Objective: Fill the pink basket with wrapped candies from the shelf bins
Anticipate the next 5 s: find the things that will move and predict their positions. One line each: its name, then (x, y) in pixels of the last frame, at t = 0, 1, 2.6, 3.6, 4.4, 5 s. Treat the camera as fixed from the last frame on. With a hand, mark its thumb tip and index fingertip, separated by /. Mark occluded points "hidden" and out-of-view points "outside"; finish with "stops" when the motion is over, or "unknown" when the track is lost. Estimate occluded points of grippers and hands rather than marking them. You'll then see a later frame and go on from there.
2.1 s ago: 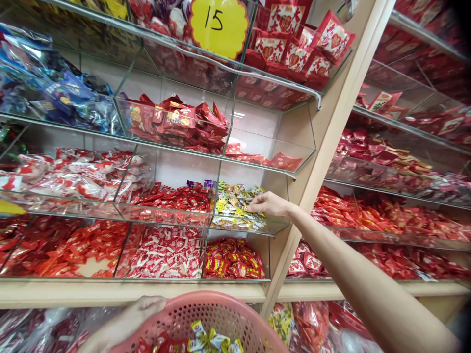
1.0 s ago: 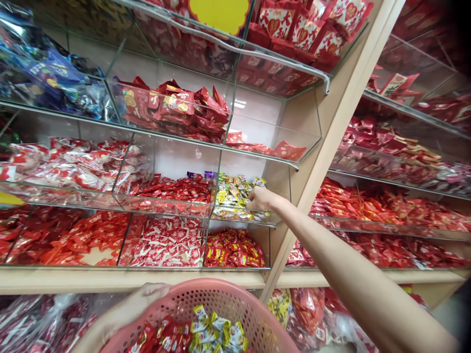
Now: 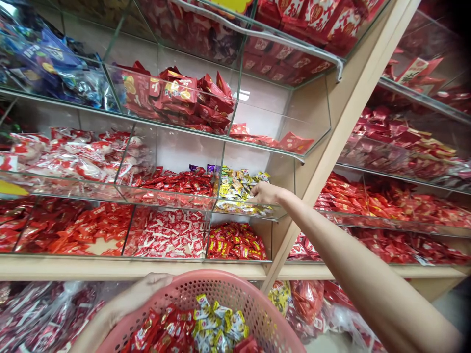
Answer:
pink perforated basket: (202, 319) (202, 323) outside outside outside (201, 335)
handful of yellow-and-white candies: (255, 196) (255, 194) (224, 302) (209, 311) (203, 329) hidden
left hand: (173, 280)/(178, 280) (173, 281)/(176, 278) (174, 281)/(179, 290) (174, 282)/(177, 291) (174, 283)/(177, 292) (175, 282)/(181, 282)
right hand: (245, 206)/(257, 204) (248, 201)/(261, 198) (222, 312)/(222, 302) (212, 307)/(210, 303) (204, 323)/(204, 324) (265, 194)/(261, 195)

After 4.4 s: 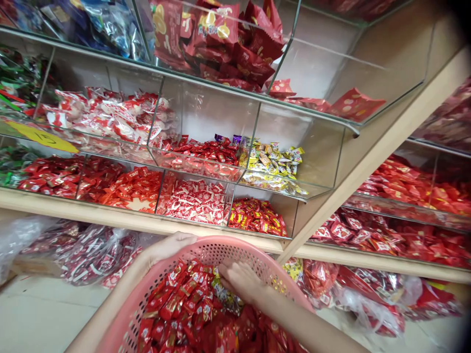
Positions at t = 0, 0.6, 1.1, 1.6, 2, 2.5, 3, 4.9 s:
pink perforated basket: (210, 302) (221, 284) (220, 282) (221, 280) (221, 277) (222, 274) stops
left hand: (198, 241)/(200, 249) (199, 241)/(203, 241) stops
right hand: (223, 276)/(222, 276) (296, 169)/(291, 169) (300, 194)/(301, 191) (288, 186)/(290, 186) (285, 185)/(291, 180) (298, 186)/(291, 182) (294, 175)/(295, 174) unknown

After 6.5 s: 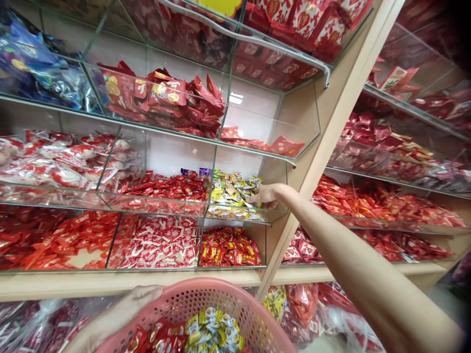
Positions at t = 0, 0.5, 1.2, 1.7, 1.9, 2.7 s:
pink perforated basket: (197, 324) (197, 322) (193, 345) outside stops
handful of yellow-and-white candies: (255, 199) (256, 201) (255, 188) (214, 309) (205, 312) (208, 324)
left hand: (162, 292)/(170, 291) (164, 292)/(173, 291) (164, 294)/(170, 293) (164, 295)/(172, 295) (164, 295)/(171, 297) (164, 296)/(170, 302)
right hand: (242, 202)/(255, 206) (249, 213)/(255, 207) (253, 194)/(256, 193) (215, 322)/(217, 311) (207, 327)/(207, 314) (215, 310)/(213, 306)

